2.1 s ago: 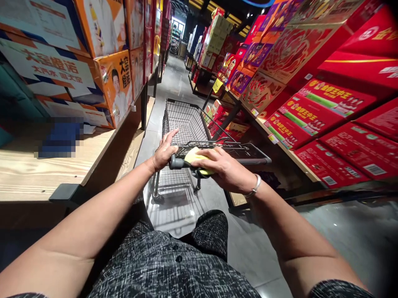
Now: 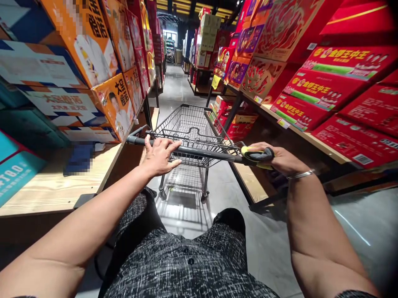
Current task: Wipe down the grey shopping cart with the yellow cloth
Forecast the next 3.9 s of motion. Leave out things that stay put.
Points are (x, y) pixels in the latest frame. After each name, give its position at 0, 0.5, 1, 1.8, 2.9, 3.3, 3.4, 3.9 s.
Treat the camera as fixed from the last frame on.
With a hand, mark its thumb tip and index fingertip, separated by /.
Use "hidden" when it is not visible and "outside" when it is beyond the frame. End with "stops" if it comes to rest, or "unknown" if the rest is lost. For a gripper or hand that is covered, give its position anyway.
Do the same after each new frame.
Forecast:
grey wire shopping cart: (187, 139) (190, 138) (197, 137) (203, 138) (209, 155) (205, 163) (206, 164) (204, 170)
yellow and grey cloth: (256, 155) (244, 144) (223, 149) (207, 144) (202, 148) (194, 153) (193, 145) (167, 114)
left hand: (181, 160)/(182, 144) (182, 146)/(176, 139) (182, 135)/(178, 126) (165, 138)/(169, 137) (162, 129)/(158, 116) (161, 121)/(157, 112) (163, 121)/(157, 111) (165, 120)/(159, 111)
right hand: (253, 162)/(248, 153) (239, 149)/(235, 141) (226, 154)/(217, 143) (213, 146)/(206, 139) (207, 154)/(198, 146) (198, 158)/(189, 150) (196, 152)/(188, 144) (168, 122)/(165, 116)

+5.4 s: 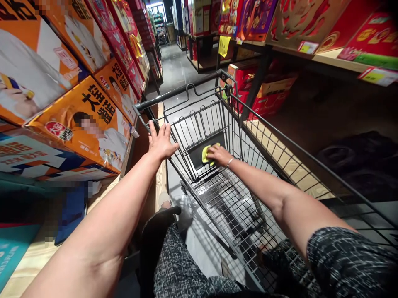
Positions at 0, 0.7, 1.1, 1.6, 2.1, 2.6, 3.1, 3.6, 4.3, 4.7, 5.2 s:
grey wire shopping cart: (239, 195) (240, 190) (238, 188) (236, 186) (244, 187) (245, 182) (249, 184) (249, 183) (247, 188) (247, 184) (245, 182)
yellow and grey cloth: (210, 154) (222, 151) (224, 115) (240, 122) (224, 169) (195, 172) (202, 190) (241, 163) (260, 117) (247, 171) (215, 201)
left hand: (178, 144)/(171, 124) (179, 144)/(169, 124) (179, 145)/(169, 124) (181, 145)/(170, 123) (184, 141)/(172, 120) (179, 132)/(170, 120) (179, 133)/(171, 122) (182, 136)/(174, 121) (186, 137)/(176, 127) (186, 136)/(175, 128) (184, 134)/(176, 126)
right hand: (213, 158)/(206, 159) (227, 160)/(220, 149) (228, 117)/(223, 112) (231, 132)/(230, 131) (219, 175)/(220, 171) (194, 181)/(190, 174) (203, 199)/(195, 191) (244, 170)/(234, 165) (251, 134)/(245, 130) (248, 176)/(242, 172) (216, 210)/(208, 198)

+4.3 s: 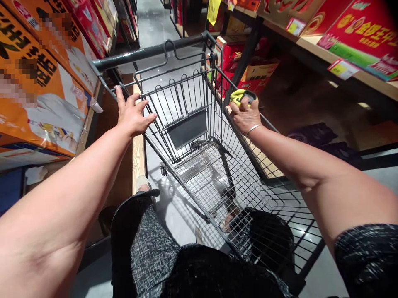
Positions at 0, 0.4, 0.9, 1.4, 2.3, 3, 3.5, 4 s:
grey wire shopping cart: (221, 170) (221, 166) (220, 164) (220, 166) (208, 152) (202, 151) (205, 148) (199, 149)
yellow and grey cloth: (241, 99) (223, 154) (192, 182) (184, 162) hidden hidden (205, 165) (170, 149)
left hand: (160, 115)/(148, 102) (161, 114)/(148, 103) (158, 110)/(149, 100) (174, 134)/(166, 120) (170, 120)/(167, 102) (173, 140)/(171, 119) (171, 137)/(167, 117) (164, 133)/(164, 119)
right hand: (230, 117)/(225, 113) (224, 158)/(219, 155) (192, 191)/(185, 180) (181, 173)/(174, 152) (224, 149)/(223, 150) unknown

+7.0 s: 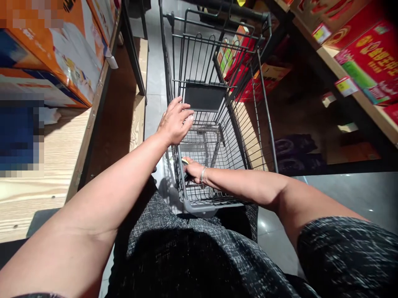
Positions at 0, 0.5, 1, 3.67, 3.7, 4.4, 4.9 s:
grey wire shopping cart: (208, 128) (208, 131) (206, 127) (204, 124) (204, 124) (216, 128) (226, 123)
yellow and grey cloth: (185, 164) (189, 173) hidden (220, 185) (217, 185) (215, 173) (264, 161)
left hand: (196, 118)/(196, 114) (194, 117)/(195, 110) (196, 121)/(198, 112) (178, 107)/(184, 102) (178, 107)/(184, 102) (189, 112)/(191, 115) (236, 133)/(215, 127)
right hand: (181, 171)/(178, 160) (189, 182)/(183, 170) (233, 179)/(231, 176) (217, 186)/(209, 183) (211, 187)/(203, 185) (225, 186)/(213, 169) (270, 167)/(260, 155)

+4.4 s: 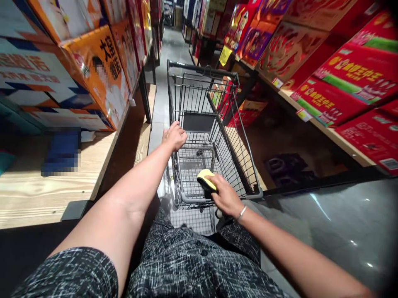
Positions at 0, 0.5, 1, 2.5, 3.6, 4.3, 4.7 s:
grey wire shopping cart: (205, 145) (214, 142) (217, 137) (210, 165) (240, 155) stops
yellow and grey cloth: (207, 181) (248, 173) hidden (166, 150) (172, 158) (191, 148) (180, 170)
left hand: (185, 134)/(188, 136) (220, 148)/(206, 145) (211, 138)/(205, 122) (82, 144)/(129, 117) (176, 180)/(172, 150) (176, 153)/(172, 130) (166, 160)/(166, 151)
right hand: (216, 192)/(205, 178) (254, 178)/(244, 167) unknown

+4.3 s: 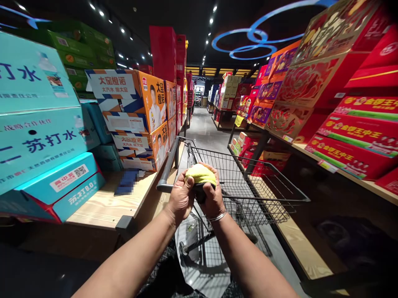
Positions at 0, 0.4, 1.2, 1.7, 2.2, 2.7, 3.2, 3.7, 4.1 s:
yellow and grey cloth: (201, 178) (195, 192) (168, 187) (162, 180) (196, 205) (185, 178) (246, 191) (201, 184) (241, 188)
left hand: (193, 177)/(193, 169) (188, 185)/(188, 182) (154, 178)/(166, 176) (147, 174)/(162, 167) (158, 179)/(165, 173) (190, 182)/(186, 162) (187, 192)/(188, 180) (185, 190)/(188, 181) (189, 190)/(188, 180)
right hand: (205, 185)/(204, 166) (188, 211)/(195, 189) (164, 198)/(155, 193) (162, 192)/(154, 189) (196, 211)/(190, 213) (181, 187)/(176, 182) (246, 197)/(243, 184) (200, 192)/(194, 184) (237, 194)/(235, 183)

